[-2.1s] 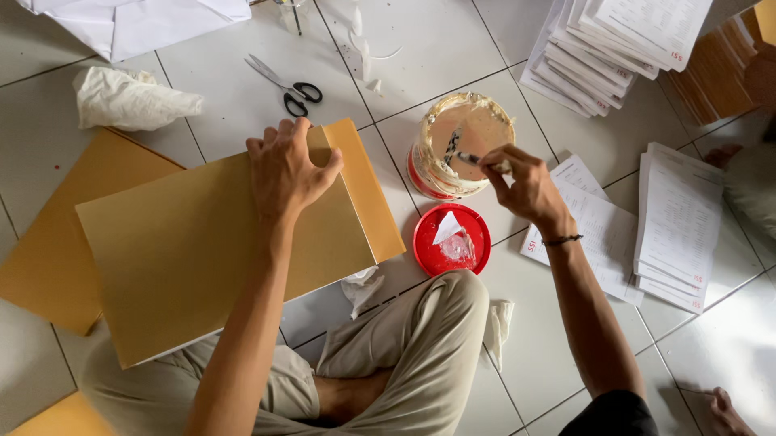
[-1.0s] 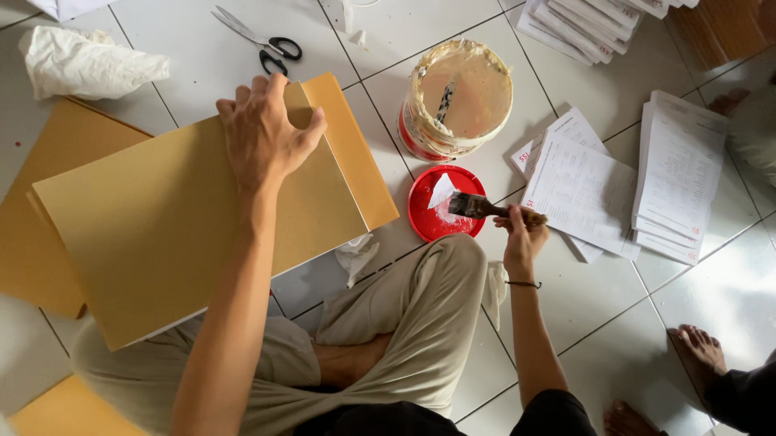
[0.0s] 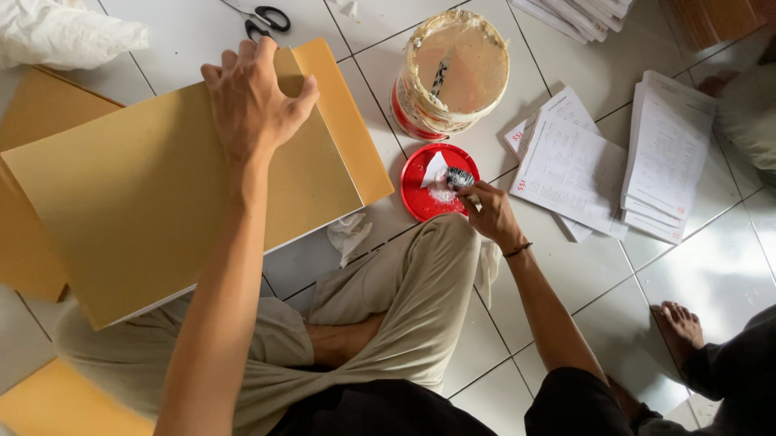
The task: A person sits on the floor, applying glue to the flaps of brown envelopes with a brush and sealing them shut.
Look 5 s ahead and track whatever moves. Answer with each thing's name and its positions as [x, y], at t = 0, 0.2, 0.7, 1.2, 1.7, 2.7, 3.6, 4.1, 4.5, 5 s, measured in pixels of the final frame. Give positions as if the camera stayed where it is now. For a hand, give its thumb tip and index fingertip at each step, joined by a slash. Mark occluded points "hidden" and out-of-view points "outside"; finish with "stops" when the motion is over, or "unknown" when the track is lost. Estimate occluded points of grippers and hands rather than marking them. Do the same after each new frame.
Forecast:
paintbrush with dark handle: [464, 188] [482, 181] [488, 182] [481, 183] [469, 182] [473, 175] [428, 103] [436, 152] [424, 158] [431, 174]
stack of brown envelopes: [188, 191] [188, 191] [188, 191] [188, 191] [188, 191] [188, 191] [188, 191] [198, 176] [202, 169] [203, 168]
left hand: [310, 76]/[274, 69] [310, 77]/[273, 69] [311, 76]/[273, 68] [309, 78]/[272, 69] [310, 78]/[273, 72] [310, 76]/[273, 69] [269, 53]/[266, 69] [268, 57]/[268, 71] stops
right hand: [460, 195]/[456, 194] [481, 172]/[477, 175] [500, 175]/[498, 175] [489, 183]/[487, 181] [468, 189]/[465, 187] [472, 167]/[474, 175] [465, 87]/[455, 93] [461, 126]/[449, 138] [442, 142]/[429, 152] [453, 160]/[438, 171]

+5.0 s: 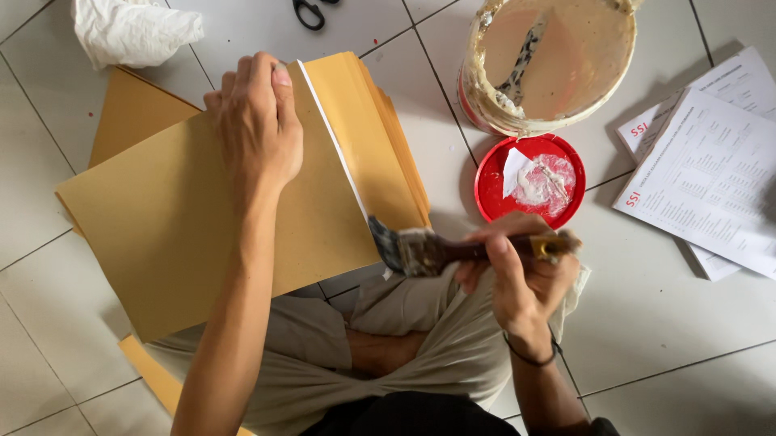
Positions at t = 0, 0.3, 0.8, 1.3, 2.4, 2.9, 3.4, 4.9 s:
paintbrush with dark handle: [467, 248] [491, 213] [484, 208] [381, 20] [374, 44] [382, 49] [407, 90] [393, 22]
right hand: [499, 235]/[479, 240] [538, 203]/[515, 204] [520, 178]/[505, 195] outside/[393, 4] outside/[377, 11] outside/[400, 22] [449, 63]/[435, 73] outside/[413, 5]

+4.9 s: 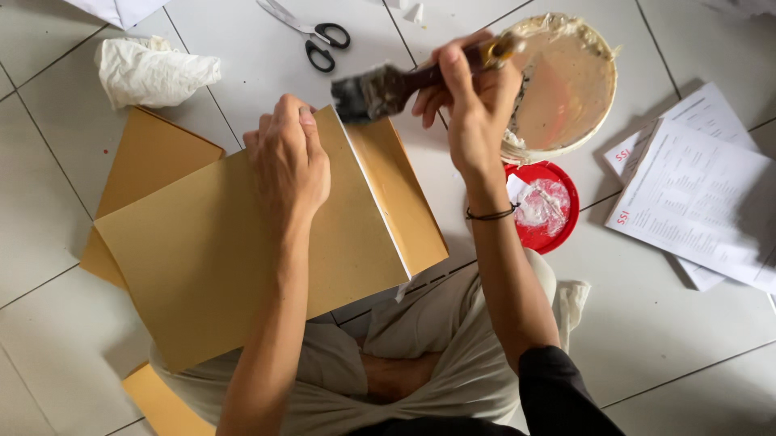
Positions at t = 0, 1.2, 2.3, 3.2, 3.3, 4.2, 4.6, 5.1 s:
paintbrush with dark handle: [422, 79] [373, 323] [381, 398] [274, 154] [248, 104] [268, 184] [215, 23] [244, 46]
stack of brown envelopes: [252, 240] [255, 247] [268, 232] [235, 249] [234, 248] [237, 251] stops
left hand: [300, 116]/[310, 124] [300, 130]/[306, 124] [310, 121]/[312, 121] [242, 111]/[265, 128] [239, 114]/[252, 126] [229, 114]/[250, 115] [231, 113]/[249, 119] [229, 113]/[251, 109]
right hand: [447, 46]/[437, 65] [401, 288]/[405, 298] [406, 370]/[409, 373] [283, 92]/[302, 110] [248, 40]/[279, 65] [278, 126]/[292, 144] outside outside/[267, 5]

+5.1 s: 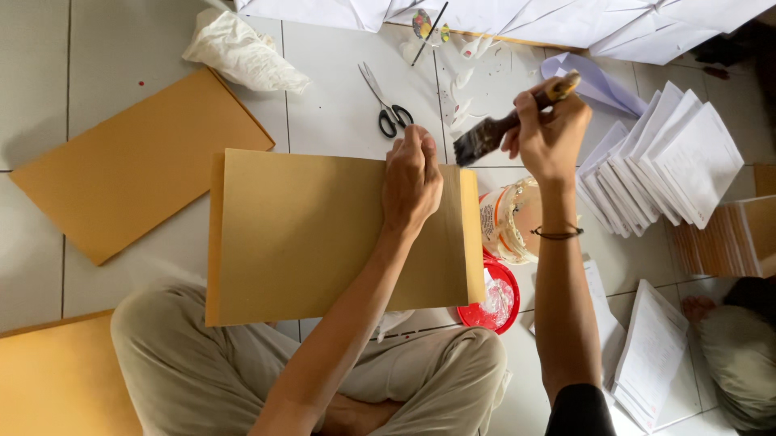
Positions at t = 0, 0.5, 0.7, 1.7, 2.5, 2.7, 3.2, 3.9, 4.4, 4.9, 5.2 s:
paintbrush with dark handle: [512, 121] [479, 135] [509, 115] [518, 346] [569, 179] [587, 300] [523, 275] [518, 280] stops
stack of brown envelopes: [342, 237] [344, 236] [347, 239] [360, 242] [366, 242] [369, 240] [370, 246] [381, 259] [382, 264] [376, 253] [365, 253]
left hand: [425, 139]/[431, 143] [417, 139]/[424, 145] [417, 138]/[425, 148] [431, 146]/[435, 151] [431, 138]/[437, 151] [436, 146]/[442, 155] [442, 147]/[440, 158] [457, 226]/[450, 231] [491, 259]/[461, 267] [470, 260]/[449, 270] [465, 260]/[449, 268]
right hand: [523, 95]/[514, 107] [481, 107]/[478, 118] [520, 91]/[514, 108] [542, 342]/[541, 354] [612, 175]/[593, 179] [622, 305]/[604, 306] [524, 273]/[544, 272] [481, 284]/[483, 283] [477, 294]/[480, 304] [389, 336]/[406, 311] [389, 324]/[395, 325]

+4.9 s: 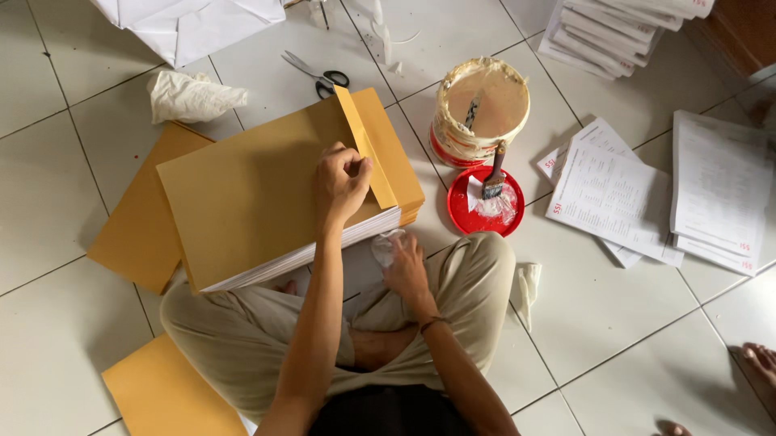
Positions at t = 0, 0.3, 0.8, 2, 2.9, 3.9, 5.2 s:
stack of brown envelopes: [276, 190] [273, 195] [261, 194] stops
small crumpled white tissue: [387, 247] [384, 257] [392, 174] [392, 204] [371, 146] [365, 136] [380, 173]
left hand: [370, 163]/[356, 180] [368, 165]/[358, 179] [363, 162]/[361, 174] [359, 141]/[352, 151] [351, 131]/[343, 143] [340, 114]/[338, 127] [340, 119]/[338, 128]
right hand: [385, 268]/[391, 242] [383, 259]/[390, 259] [397, 163]/[393, 159] [383, 197]/[383, 189] [364, 137]/[362, 134] [359, 128]/[358, 124] [372, 165]/[377, 164]

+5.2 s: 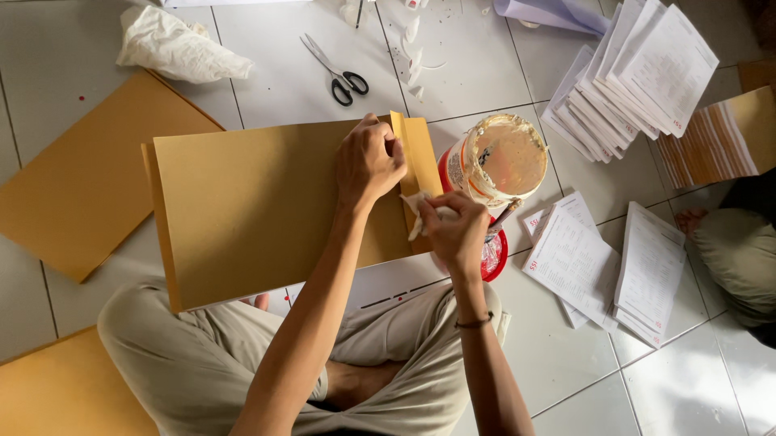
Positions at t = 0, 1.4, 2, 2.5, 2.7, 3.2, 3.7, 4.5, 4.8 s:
small crumpled white tissue: [420, 211] [411, 217] [412, 233] [408, 210] [401, 201] [397, 177] [401, 186] [396, 138] [404, 187]
left hand: [395, 144]/[390, 153] [396, 145]/[384, 151] [400, 145]/[379, 113] [403, 144]/[384, 116] [400, 145]/[385, 117] [390, 133]/[385, 115] [379, 104]/[376, 131] [372, 97]/[363, 132] [371, 96]/[374, 128]
right hand: [420, 203]/[424, 203] [413, 219]/[408, 218] [415, 237]/[417, 237] [410, 205]/[408, 201] [406, 194]/[400, 192] [402, 175]/[395, 172] [407, 178]/[400, 180] [397, 135]/[396, 129] [404, 183]/[403, 178]

